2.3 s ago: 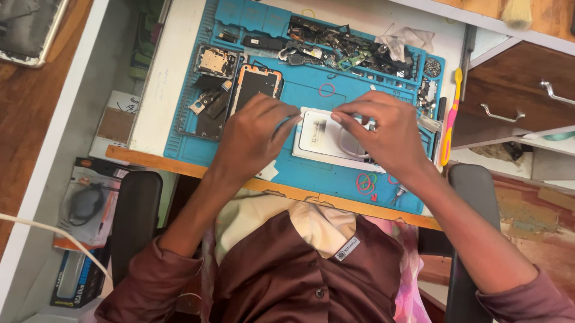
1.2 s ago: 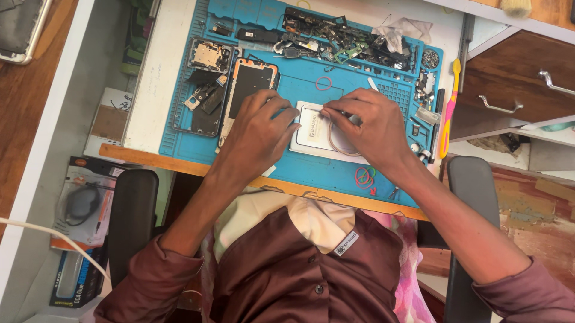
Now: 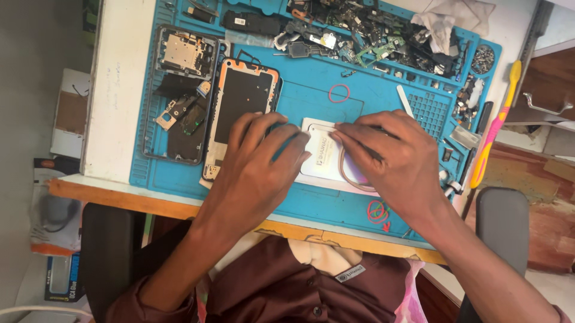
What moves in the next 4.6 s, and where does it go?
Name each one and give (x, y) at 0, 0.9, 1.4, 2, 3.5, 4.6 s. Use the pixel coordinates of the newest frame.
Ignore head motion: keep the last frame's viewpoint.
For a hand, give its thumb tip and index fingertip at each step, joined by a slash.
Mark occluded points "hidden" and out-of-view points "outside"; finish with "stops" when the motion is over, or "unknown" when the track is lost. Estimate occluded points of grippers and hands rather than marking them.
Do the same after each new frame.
thin roll of adhesive tape: (367, 165) (365, 143) (368, 136) (367, 135) (375, 151) (365, 145)
left hand: (305, 158)/(304, 138) (299, 141)/(297, 119) (303, 133)/(301, 113) (302, 133)/(300, 111) (313, 119)/(310, 91) (307, 127)/(299, 119)
right hand: (338, 140)/(343, 126) (339, 124)/(343, 108) (345, 115)/(344, 100) (341, 116)/(343, 101) (346, 133)/(345, 116) (339, 129)/(340, 112)

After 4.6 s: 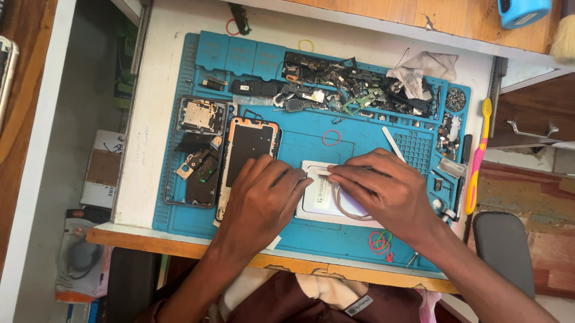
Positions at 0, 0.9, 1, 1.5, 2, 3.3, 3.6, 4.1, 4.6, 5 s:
thin roll of adhesive tape: (358, 196) (361, 196) (360, 196) (360, 196) (363, 197) (366, 191) (370, 185) (370, 182) (371, 182) (377, 186)
left hand: (307, 184)/(300, 178) (305, 182)/(300, 178) (306, 182)/(299, 179) (306, 181)/(300, 176) (304, 179)/(301, 165) (307, 183)/(312, 162) (304, 181)/(311, 159) (306, 179)/(311, 156) (306, 177)/(311, 154) (328, 186)/(325, 155)
right hand: (335, 184)/(334, 170) (339, 181)/(336, 168) (340, 180)/(335, 168) (340, 179)/(336, 167) (340, 180)/(338, 168) (344, 178)/(337, 162) (348, 183)/(339, 168) (350, 177)/(338, 165) (357, 179)/(340, 166) (363, 182)/(341, 169)

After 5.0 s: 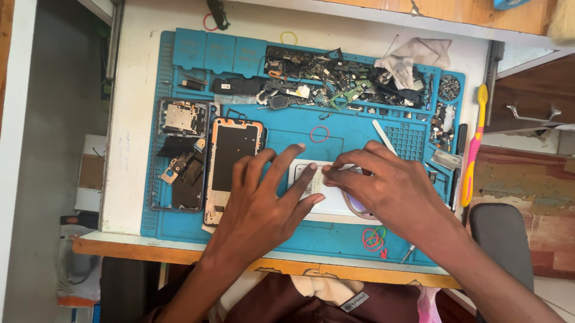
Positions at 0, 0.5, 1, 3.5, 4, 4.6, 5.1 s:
thin roll of adhesive tape: (367, 194) (370, 194) (380, 191) (388, 178) (388, 178) (388, 178) (391, 181)
left hand: (315, 197)/(311, 165) (307, 191)/(290, 165) (322, 223)/(314, 172) (331, 220)/(331, 169) stops
right hand: (353, 190)/(329, 178) (355, 191)/(332, 180) (356, 185)/(343, 176) unknown

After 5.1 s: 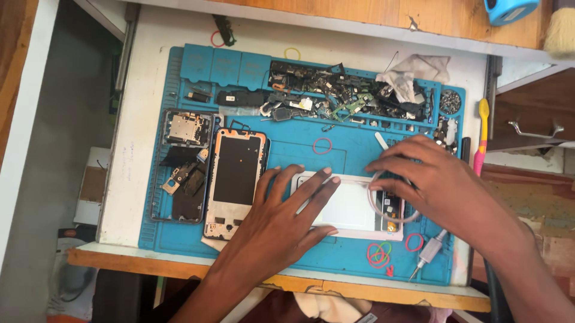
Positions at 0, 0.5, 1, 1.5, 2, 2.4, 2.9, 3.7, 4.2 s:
thin roll of adhesive tape: (395, 195) (391, 210) (390, 208) (412, 209) (414, 209) (415, 206) (414, 205) (422, 212) (425, 208)
left hand: (334, 234)/(333, 183) (334, 233)/(334, 181) (333, 233)/(333, 184) (336, 236)/(335, 187) (336, 236)/(333, 186) (335, 236)/(332, 186) (334, 234)/(331, 186) (351, 246)/(350, 190) (351, 244)/(349, 188)
right hand: (387, 192)/(376, 175) (398, 201)/(384, 179) (390, 189)/(376, 170) (393, 206)/(369, 193) (391, 208)/(370, 196) (393, 209)/(370, 196) (394, 209)/(367, 193) (393, 205)/(371, 195) (402, 211)/(374, 195)

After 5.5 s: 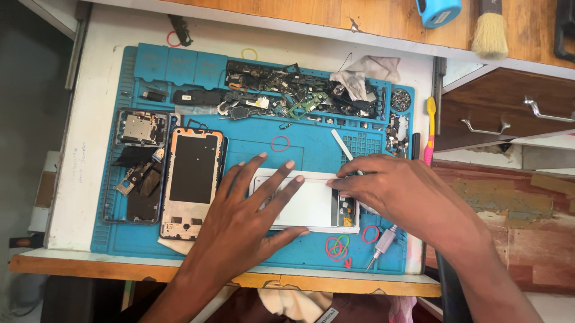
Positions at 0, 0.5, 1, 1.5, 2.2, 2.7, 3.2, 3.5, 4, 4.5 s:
thin roll of adhesive tape: (376, 193) (378, 184) (377, 183) (376, 184) (377, 184) (388, 191) (388, 200) stops
left hand: (305, 232)/(298, 178) (304, 231)/(294, 177) (304, 231)/(294, 178) (304, 229)/(293, 177) (308, 234)/(303, 178) (341, 215)/(338, 180) (346, 180)/(328, 199) (346, 179)/(330, 197) stops
right hand: (355, 197)/(333, 185) (383, 192)/(343, 180) (378, 198)/(342, 185) (378, 197)/(342, 182) (369, 204)/(339, 186) (361, 199)/(357, 171) (365, 181)/(371, 177) (365, 183)/(370, 177) (368, 187)/(369, 178) (365, 195)/(368, 184)

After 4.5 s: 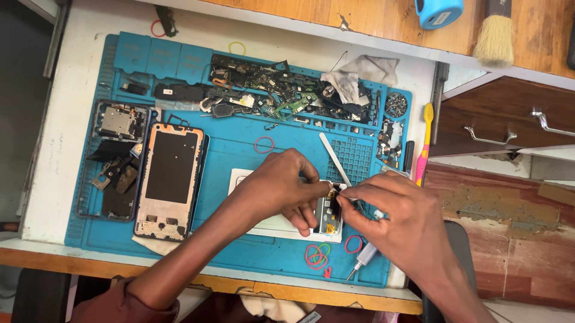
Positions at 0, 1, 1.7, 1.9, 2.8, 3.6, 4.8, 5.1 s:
white-backed phone display panel: (287, 205) (288, 203) (288, 206) (287, 204) (277, 214) (287, 211) (277, 211) (278, 211)
thin roll of adhesive tape: (370, 210) (375, 189) (384, 191) (385, 191) (387, 207) (306, 231) (284, 218) (284, 219)
left hand: (329, 189)/(313, 206) (313, 219)/(311, 183) (302, 234)/(309, 190) (301, 229)/(305, 193) (255, 246)/(238, 171) (252, 249)/(238, 171) (231, 217)/(229, 180) (233, 218)/(230, 181)
right hand: (346, 207)/(350, 196) (362, 183)/(365, 162) (364, 175)/(370, 151) (364, 175)/(372, 149) (365, 190)/(366, 175) (285, 219)/(287, 204) (264, 197)/(264, 180) (265, 197)/(264, 181)

